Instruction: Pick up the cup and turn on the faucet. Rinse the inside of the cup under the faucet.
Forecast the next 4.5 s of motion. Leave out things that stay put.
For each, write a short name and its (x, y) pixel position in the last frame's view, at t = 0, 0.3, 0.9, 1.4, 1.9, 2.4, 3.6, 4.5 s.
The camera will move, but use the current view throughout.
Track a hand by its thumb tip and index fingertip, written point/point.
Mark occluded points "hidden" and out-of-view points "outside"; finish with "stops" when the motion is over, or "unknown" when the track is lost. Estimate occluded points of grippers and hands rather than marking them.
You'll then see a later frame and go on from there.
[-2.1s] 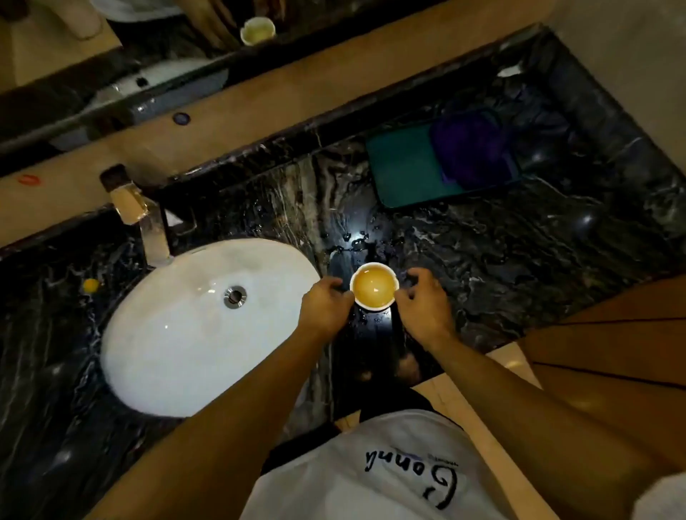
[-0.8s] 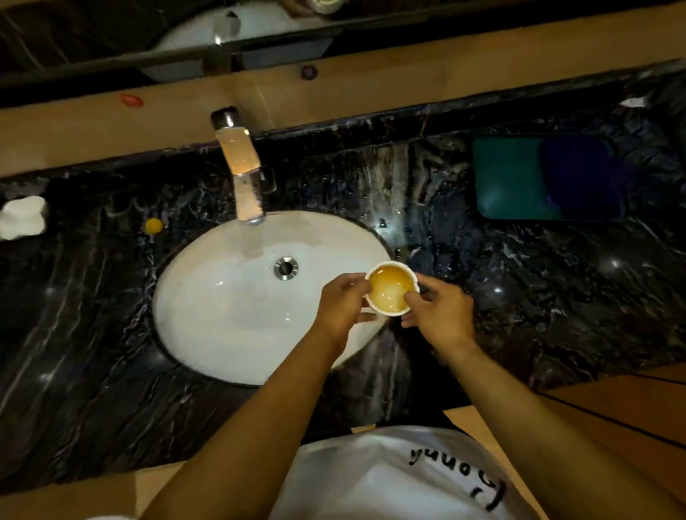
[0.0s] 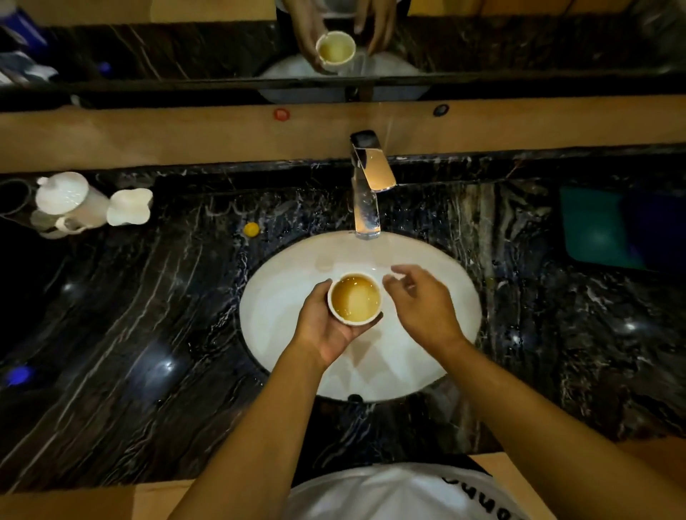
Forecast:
small white cup: (355, 298) (348, 284) (350, 264) (355, 258) (357, 257) (355, 257) (361, 262) (366, 260)
left hand: (338, 282)/(357, 283) (330, 268)/(351, 270) (335, 250)/(352, 252) (338, 243)/(356, 244) (343, 241)/(360, 244) (343, 240)/(363, 245) (360, 246)/(366, 245) (361, 273)/(364, 247)
right hand: (389, 269)/(395, 259) (364, 178)/(386, 138) (360, 170)/(372, 128) (360, 165)/(369, 130) (351, 165)/(365, 134) (364, 260)/(369, 245) (361, 249)/(361, 245) (365, 244)/(370, 247)

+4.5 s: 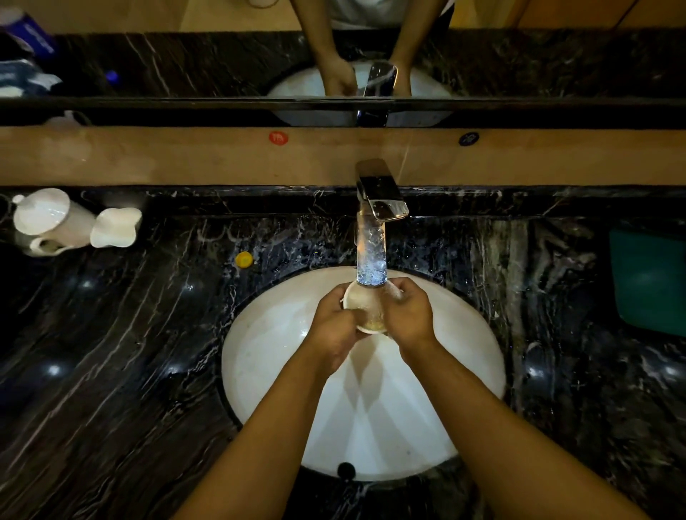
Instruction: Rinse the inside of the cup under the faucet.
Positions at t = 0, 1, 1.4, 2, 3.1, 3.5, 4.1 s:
left hand: (363, 321)/(369, 291) (346, 294)/(353, 285) (349, 301)/(350, 286) (354, 298)/(358, 287) (349, 286)/(356, 276) (358, 291)/(357, 282) (357, 296)/(360, 283)
right hand: (370, 288)/(375, 291) (371, 304)/(369, 301) (384, 296)/(380, 292) (374, 296)/(379, 313) (377, 302)/(376, 307) (379, 292)/(377, 287) (374, 292)/(379, 301)

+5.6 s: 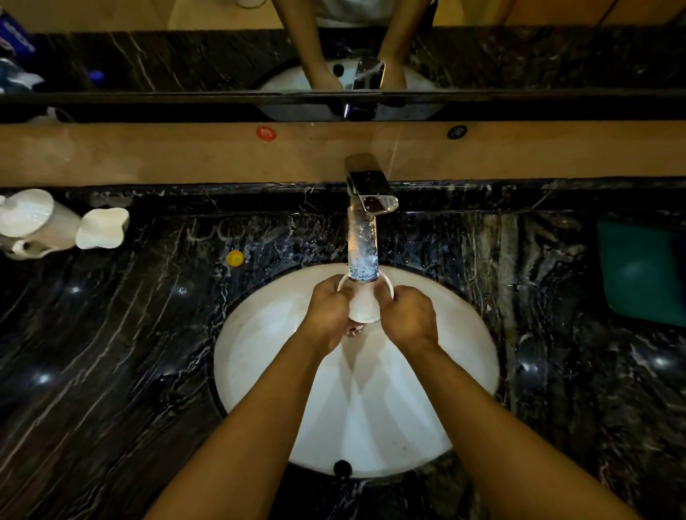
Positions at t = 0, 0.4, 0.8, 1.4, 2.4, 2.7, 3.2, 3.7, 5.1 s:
small white cup: (364, 300) (353, 304) (363, 307) (361, 302) (347, 304) (349, 307) (359, 319) (346, 301) (360, 304)
left hand: (349, 285)/(363, 281) (345, 283)/(346, 287) (352, 307)/(361, 284) (348, 301)/(357, 285) (332, 305)/(340, 287) (336, 298)/(341, 288) (339, 307)/(363, 300) (336, 302)/(340, 280) (355, 283)/(372, 298)
right hand: (382, 279)/(385, 309) (372, 295)/(368, 291) (373, 282)/(386, 296) (376, 307)/(373, 281) (366, 311)/(351, 289) (367, 311)/(361, 293) (365, 292)/(378, 301) (362, 306)/(356, 299) (362, 283)/(356, 287)

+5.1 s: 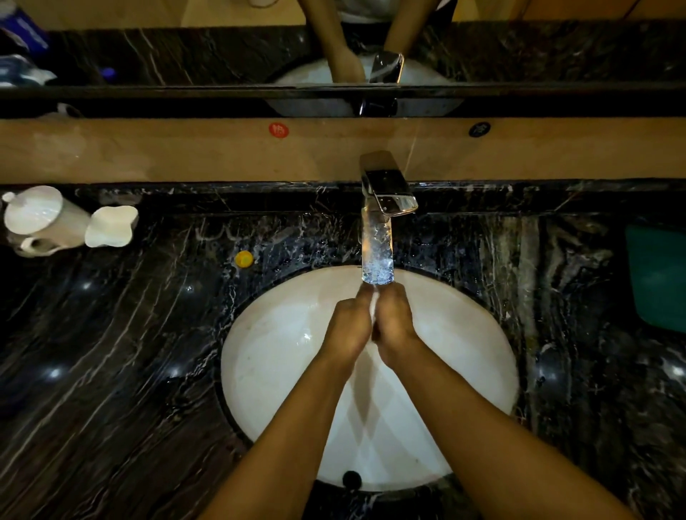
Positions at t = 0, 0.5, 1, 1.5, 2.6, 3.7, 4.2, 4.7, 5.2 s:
left hand: (368, 286)/(386, 303) (346, 282)/(354, 305) (377, 288)/(387, 291) (385, 298)/(386, 286) (358, 276)/(373, 288) (372, 290)/(371, 293) (369, 272)/(383, 278) (354, 280)/(372, 286) (364, 293)/(368, 296)
right hand: (375, 287)/(368, 291) (364, 281)/(345, 292) (378, 286)/(359, 297) (380, 291)/(362, 297) (385, 287)/(368, 291) (372, 287)/(369, 297) (381, 286)/(368, 276) (392, 293)/(393, 288) (379, 308)/(375, 314)

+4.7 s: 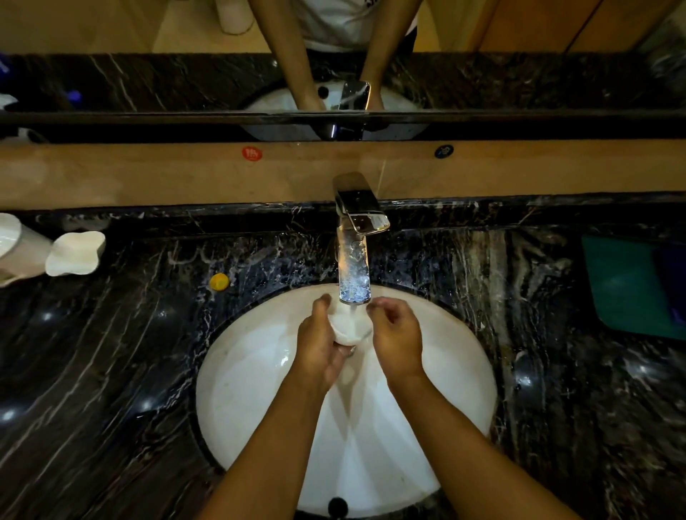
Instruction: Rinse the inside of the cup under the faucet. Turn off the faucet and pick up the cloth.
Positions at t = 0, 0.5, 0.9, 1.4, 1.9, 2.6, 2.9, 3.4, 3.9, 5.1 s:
small white cup: (349, 322) (347, 332) (351, 334) (343, 331) (340, 337) (338, 365) (334, 359) (327, 362) (404, 347) (643, 312)
purple cloth: (672, 283) (672, 283) (672, 283) (672, 283) (672, 283) (672, 283) (672, 283) (672, 283) (672, 283) (621, 293)
left hand: (333, 298)/(351, 304) (343, 310)/(348, 314) (341, 333)/(346, 327) (338, 353)/(337, 329) (328, 355)/(330, 332) (317, 372)/(325, 343) (312, 364)/(315, 342) (287, 362)/(302, 340) (404, 333)/(400, 330) (634, 301)/(635, 291)
right hand: (371, 309)/(371, 304) (359, 325)/(354, 331) (391, 273)/(381, 286) (386, 212)/(376, 246) (391, 297)/(375, 302) (357, 360)/(358, 358) (353, 360)/(355, 355) (346, 377)/(353, 363) (431, 356)/(430, 345) outside

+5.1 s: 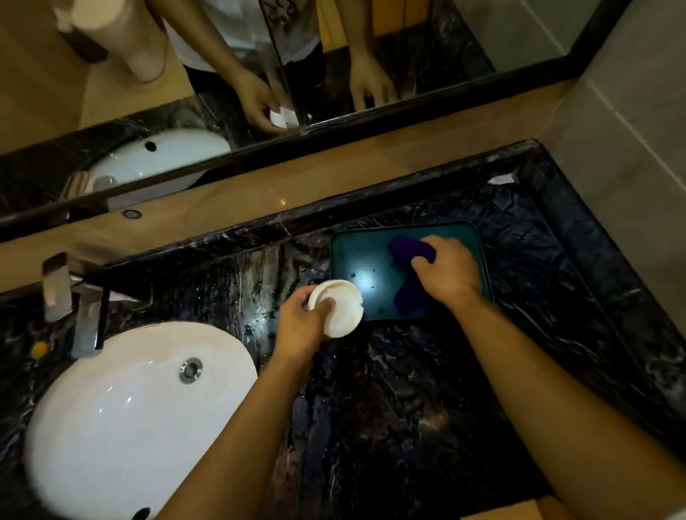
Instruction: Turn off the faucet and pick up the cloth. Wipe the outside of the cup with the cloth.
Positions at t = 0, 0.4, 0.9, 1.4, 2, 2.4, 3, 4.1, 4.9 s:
small white cup: (336, 308) (289, 343) (92, 449) (33, 481) (67, 459) (46, 436) (43, 422) (32, 423) (37, 443)
purple cloth: (413, 272) (301, 299) (178, 402) (141, 420) (161, 417) (142, 386) (129, 386) (125, 376) (124, 384)
left hand: (327, 300)/(326, 291) (281, 323)/(291, 313) (84, 422)/(105, 403) (24, 459)/(33, 463) (48, 451)/(73, 453) (35, 440)/(52, 436) (38, 420)/(61, 415) (25, 423)/(57, 410) (18, 419)/(44, 424)
right hand: (417, 258)/(417, 247) (279, 315)/(281, 289) (108, 442)/(110, 400) (44, 483)/(61, 442) (72, 475)/(86, 437) (45, 461)/(69, 418) (28, 450)/(39, 414) (27, 443)/(30, 402) (25, 456)/(10, 416)

